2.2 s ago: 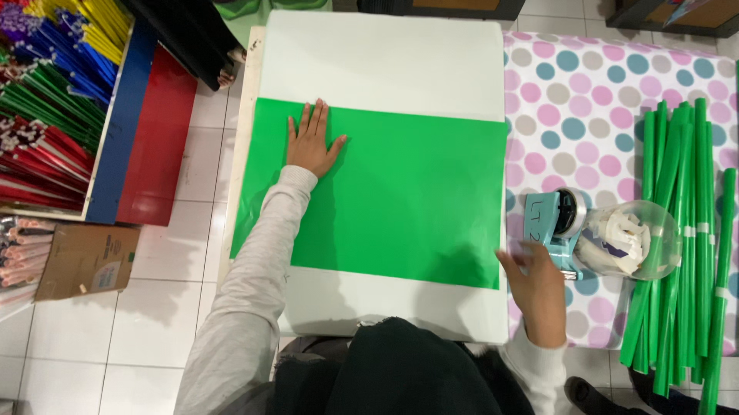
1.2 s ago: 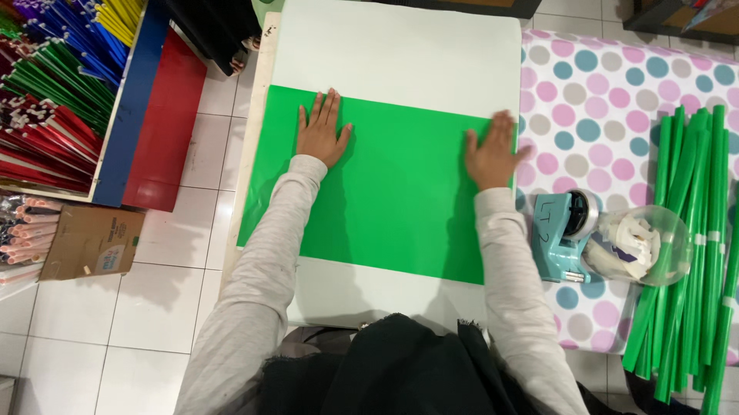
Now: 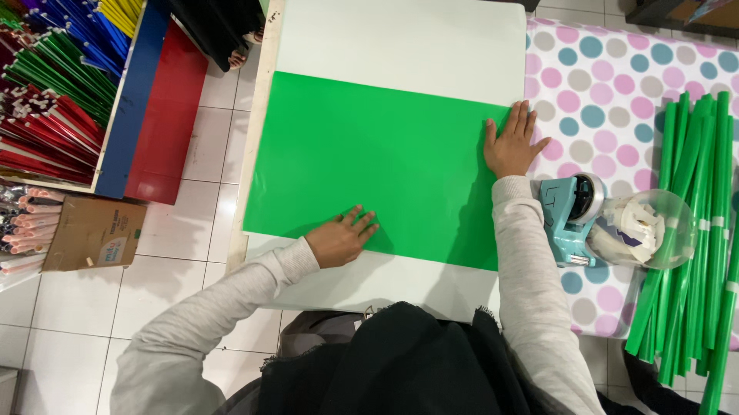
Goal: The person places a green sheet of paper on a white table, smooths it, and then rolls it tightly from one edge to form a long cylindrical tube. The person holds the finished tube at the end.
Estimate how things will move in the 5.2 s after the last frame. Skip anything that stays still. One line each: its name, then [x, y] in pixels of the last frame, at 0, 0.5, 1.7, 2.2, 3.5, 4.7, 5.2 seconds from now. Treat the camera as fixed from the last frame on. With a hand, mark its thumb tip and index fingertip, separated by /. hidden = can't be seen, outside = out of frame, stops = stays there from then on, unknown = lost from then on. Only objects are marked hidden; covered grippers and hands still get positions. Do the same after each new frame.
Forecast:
left hand: [360, 250]/[375, 226] [357, 247]/[377, 229] [375, 248]/[376, 243] [363, 240]/[361, 240] [373, 245]/[372, 247] [381, 243]/[377, 241] [360, 244]/[362, 241]
right hand: [489, 120]/[518, 104] [489, 120]/[518, 103] [402, 253]/[398, 251] [404, 245]/[403, 246] [408, 251]/[418, 235] [391, 245]/[391, 247] [390, 243]/[393, 248]

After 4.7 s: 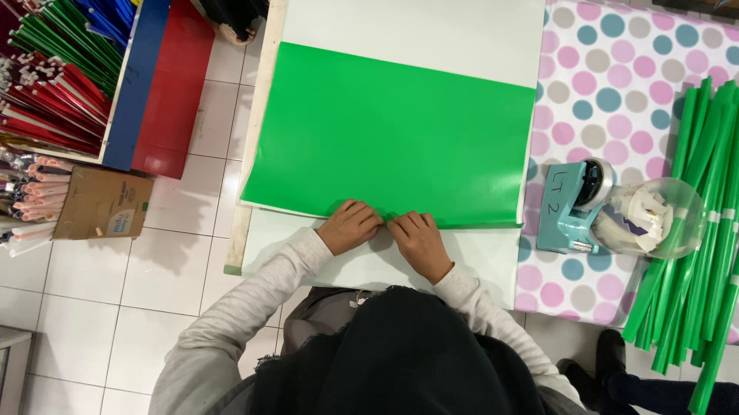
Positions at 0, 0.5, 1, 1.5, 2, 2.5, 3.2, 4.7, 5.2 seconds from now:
left hand: [381, 224]/[378, 221] [360, 223]/[362, 220] [340, 217]/[346, 214] [305, 215]/[302, 213] [286, 211]/[277, 207] [276, 210]/[267, 206] [366, 235]/[369, 230] [366, 221]/[368, 221] [362, 221]/[364, 222]
right hand: [391, 226]/[391, 228] [391, 223]/[393, 229] [390, 225]/[392, 227] [390, 225]/[392, 228] [391, 226]/[393, 228] [392, 226]/[393, 228] [390, 227]/[393, 228] [477, 240]/[479, 240] [450, 242]/[454, 241]

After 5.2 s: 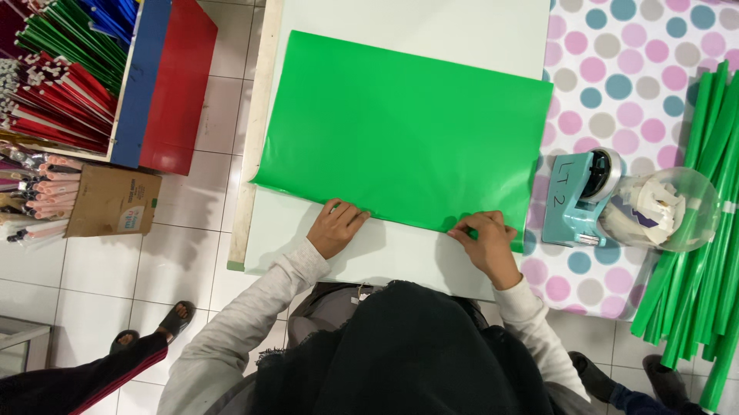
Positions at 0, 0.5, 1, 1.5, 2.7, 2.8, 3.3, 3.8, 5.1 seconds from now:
green sheet of paper: [405, 136] [406, 138] [404, 137] [407, 137] [397, 135] [398, 136] [393, 133] [393, 132] [386, 130]
left hand: [363, 215]/[365, 215] [363, 213]/[364, 215] [365, 213]/[363, 215] [369, 213]/[360, 217] [348, 209]/[343, 210] [345, 209]/[341, 210] stops
right hand: [452, 234]/[456, 234] [490, 248]/[497, 250] [526, 255]/[532, 251] [384, 225]/[381, 221] [434, 220]/[434, 220] [440, 224]/[438, 224] [462, 224]/[460, 226] [485, 229]/[487, 228] [459, 215]/[462, 216]

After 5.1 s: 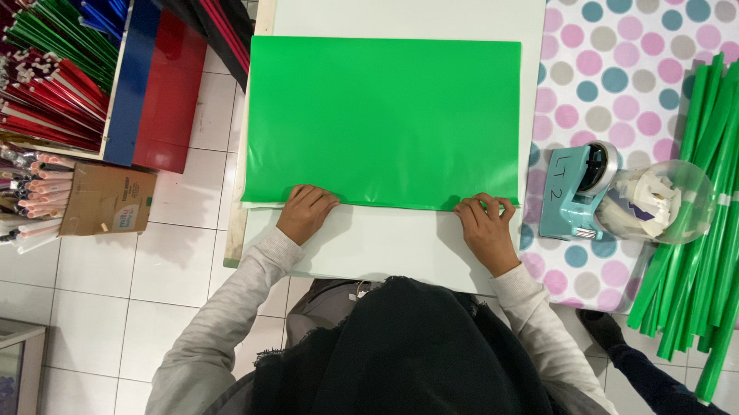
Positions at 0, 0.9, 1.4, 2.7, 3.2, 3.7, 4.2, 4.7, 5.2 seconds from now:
left hand: [339, 201]/[336, 201] [337, 203]/[336, 202] [336, 199]/[335, 199] [315, 203]/[315, 202] [303, 203]/[303, 201] [301, 209]/[302, 205] [293, 205]/[296, 206] [294, 197]/[291, 196] [293, 196]/[292, 196]
right hand: [457, 209]/[460, 210] [468, 212]/[469, 204] [457, 206]/[457, 210] [483, 204]/[486, 202] stops

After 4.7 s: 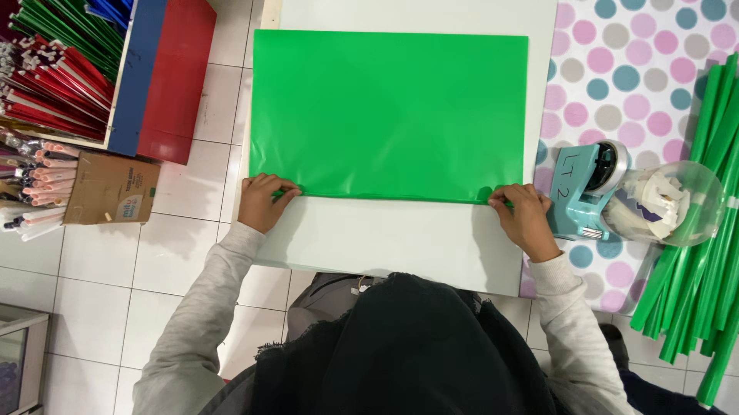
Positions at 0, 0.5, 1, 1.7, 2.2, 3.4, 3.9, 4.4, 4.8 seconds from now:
left hand: [298, 191]/[295, 189] [298, 189]/[297, 189] [297, 194]/[297, 194] [296, 188]/[291, 185] [294, 186]/[290, 186] [317, 192]/[306, 184] [373, 194]/[375, 191] [371, 192]/[371, 189] [372, 194]/[377, 191]
right hand: [492, 203]/[493, 199] [492, 204]/[491, 201] [498, 205]/[490, 208] [500, 194]/[497, 196] [495, 197]/[498, 195] [480, 195]/[485, 199] [453, 197]/[453, 194] [450, 195]/[453, 195] [453, 198]/[448, 202]

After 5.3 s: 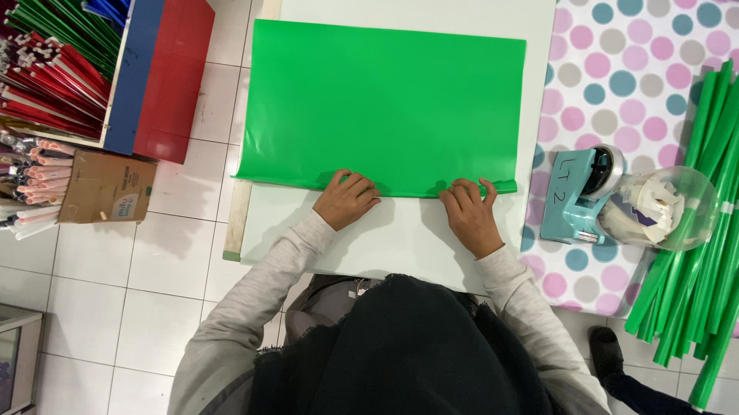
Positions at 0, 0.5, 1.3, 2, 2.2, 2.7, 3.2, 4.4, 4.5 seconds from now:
left hand: [380, 196]/[373, 195] [380, 189]/[373, 187] [355, 192]/[353, 191] [302, 183]/[308, 182] [295, 181]/[299, 179] [293, 183]/[290, 185] [294, 188]/[294, 184] [302, 192]/[306, 182] [293, 192]/[298, 182]
right hand: [443, 194]/[445, 198] [473, 200]/[467, 200] [486, 196]/[487, 196] [487, 196]/[489, 196] stops

